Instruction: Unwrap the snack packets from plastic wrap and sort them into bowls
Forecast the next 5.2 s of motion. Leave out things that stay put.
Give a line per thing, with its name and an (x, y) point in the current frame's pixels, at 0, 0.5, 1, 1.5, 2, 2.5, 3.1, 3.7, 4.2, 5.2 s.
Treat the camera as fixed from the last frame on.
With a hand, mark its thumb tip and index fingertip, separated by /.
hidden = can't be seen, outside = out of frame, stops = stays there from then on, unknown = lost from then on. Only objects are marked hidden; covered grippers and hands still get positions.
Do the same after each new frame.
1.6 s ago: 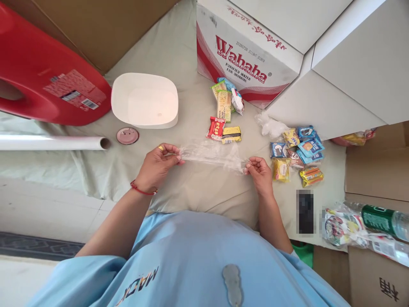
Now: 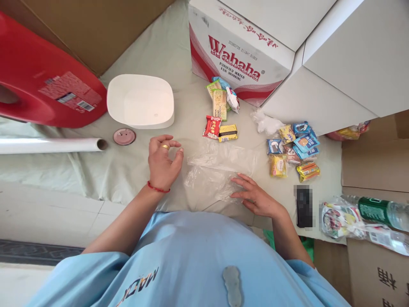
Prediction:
clear plastic wrap sheet: (217, 175) (216, 178) (215, 181) (214, 177) (214, 177) (214, 177) (214, 177) (218, 177) (220, 169) (212, 167)
yellow snack packet with black stripe: (228, 132) (228, 132) (228, 132) (228, 132) (250, 159) (216, 171) (216, 173) (219, 175) (219, 175) (219, 170)
left hand: (182, 149)/(180, 145) (168, 191)/(178, 195) (209, 168)/(214, 156) (199, 173)/(203, 157) (198, 170)/(203, 155) (199, 170)/(203, 154) (193, 173)/(198, 157) (177, 193)/(185, 192) (182, 144)/(182, 140) (204, 181)/(215, 181)
right hand: (244, 199)/(230, 197) (255, 207)/(247, 205) (228, 180)/(224, 168) (237, 146)/(235, 131) (247, 163)/(253, 154) (214, 178)/(218, 164) (221, 191)/(215, 180) (237, 208)/(233, 209) (250, 174)/(248, 170) (221, 182)/(211, 174)

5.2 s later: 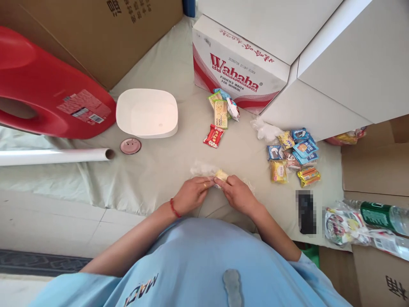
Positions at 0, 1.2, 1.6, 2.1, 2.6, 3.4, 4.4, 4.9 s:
clear plastic wrap sheet: (214, 174) (230, 183) (229, 182) (215, 173) (253, 162) (282, 147) (283, 150) (283, 150)
yellow snack packet with black stripe: (221, 177) (223, 176) (222, 176) (214, 172) (254, 162) (282, 147) (283, 150) (283, 150)
clear plastic wrap sheet: (268, 132) (268, 132) (268, 132) (268, 132) (268, 132) (268, 132) (232, 174) (219, 163)
left hand: (207, 188)/(217, 187) (223, 192)/(229, 184) (223, 191)/(230, 185) (196, 196)/(207, 192) (205, 189)/(213, 189) (206, 188)/(212, 189) (218, 191)/(215, 171) (209, 163)/(205, 163)
right hand: (223, 188)/(213, 181) (242, 190)/(236, 182) (236, 186)/(235, 188) (205, 183)/(210, 172) (262, 162)/(257, 155) (291, 144)/(285, 138) (238, 170)/(238, 174) (238, 170)/(235, 170)

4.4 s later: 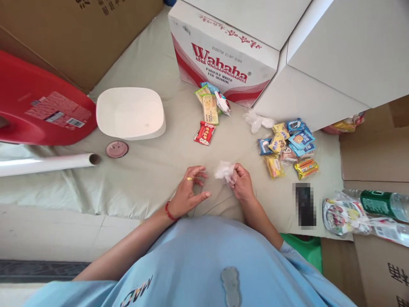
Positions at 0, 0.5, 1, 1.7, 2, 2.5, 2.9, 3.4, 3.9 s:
clear plastic wrap sheet: (225, 172) (210, 161) (215, 175) (220, 164) (216, 166) (224, 164) (218, 162) (208, 153) (207, 159)
left hand: (211, 191)/(207, 169) (199, 162)/(196, 162) unknown
right hand: (230, 168)/(232, 171) (230, 167)/(228, 168) (238, 167)/(229, 162) (233, 167)/(229, 165) (241, 161)/(239, 161) (245, 162)/(242, 162) (248, 161)/(244, 161) (217, 192)/(208, 187) (222, 191)/(212, 184)

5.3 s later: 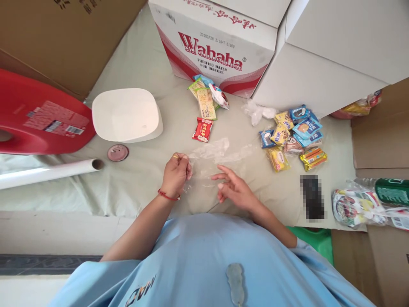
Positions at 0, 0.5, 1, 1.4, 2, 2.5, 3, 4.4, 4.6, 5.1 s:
clear plastic wrap sheet: (214, 166) (212, 170) (217, 170) (224, 165) (213, 175) stops
white and red snack packet: (219, 96) (219, 96) (219, 96) (219, 96) (219, 97) (230, 123) (214, 160) (213, 161) stops
left hand: (189, 157)/(185, 160) (188, 170)/(192, 164) (189, 169)/(187, 156) (198, 160)/(202, 157) (197, 169)/(196, 152) (197, 169)/(197, 151) (197, 168)/(197, 151) (197, 168)/(196, 152) (198, 168)/(197, 151) (193, 169)/(193, 153)
right hand: (218, 185)/(216, 166) (232, 173)/(226, 170) (241, 177)/(236, 169) (191, 208)/(181, 203) (219, 112)/(226, 96) (237, 125)/(242, 131) (221, 166)/(219, 154) (218, 172)/(218, 162) (216, 176)/(215, 161) (219, 177)/(218, 162)

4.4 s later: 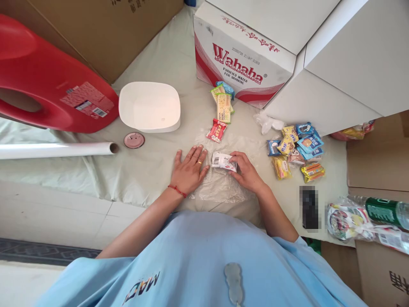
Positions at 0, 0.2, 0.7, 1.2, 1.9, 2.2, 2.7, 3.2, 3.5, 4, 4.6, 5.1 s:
clear plastic wrap sheet: (222, 175) (222, 175) (222, 175) (224, 170) (223, 159) (221, 158) (221, 158) (221, 158) (213, 156) (219, 158) (221, 163) (224, 166)
left hand: (208, 165)/(208, 150) (208, 166)/(209, 150) (204, 166)/(206, 151) (191, 178)/(201, 176) (195, 150)/(195, 153) (175, 151)/(174, 145) (219, 167)/(227, 161) (218, 169)/(225, 164) (217, 171)/(224, 165) (216, 172)/(224, 165) (198, 137)/(206, 137) (221, 168)/(230, 164)
right hand: (229, 172)/(229, 162) (226, 175)/(226, 161) (229, 176)/(229, 162) (234, 201)/(231, 198) (251, 162)/(246, 160) (251, 157)/(245, 153) (236, 146)/(235, 140) (228, 151)/(227, 152) (225, 172)/(221, 170) (233, 178)/(223, 165) (233, 183)/(221, 169) (248, 178)/(245, 164)

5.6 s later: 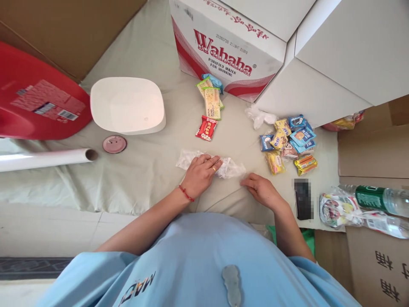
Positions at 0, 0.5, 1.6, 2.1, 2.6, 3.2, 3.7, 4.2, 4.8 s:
clear plastic wrap sheet: (215, 165) (209, 164) (218, 164) (219, 165) (206, 160) (222, 155) (272, 157) (238, 148) (239, 150)
white and red snack packet: (220, 167) (213, 167) (216, 164) (217, 164) (207, 160) (222, 156) (270, 157) (236, 148) (237, 150)
white plastic bowl: (128, 106) (128, 106) (128, 106) (128, 106) (128, 106) (129, 110) (236, 158) (241, 159) (241, 159)
left hand: (213, 169)/(223, 162) (209, 168)/(215, 156) (219, 177)/(223, 165) (216, 175)/(223, 164) (208, 178)/(216, 172) (156, 135)/(159, 135) (232, 184)/(239, 183) (229, 165)/(238, 158) (228, 160)/(236, 156)
right hand: (248, 186)/(239, 186) (221, 170)/(211, 168) (236, 169)/(228, 165) (232, 165)/(233, 166) (209, 161)/(208, 160) (223, 163)/(222, 152) (287, 156)/(279, 145) (242, 144)/(238, 143) (273, 159)/(271, 163)

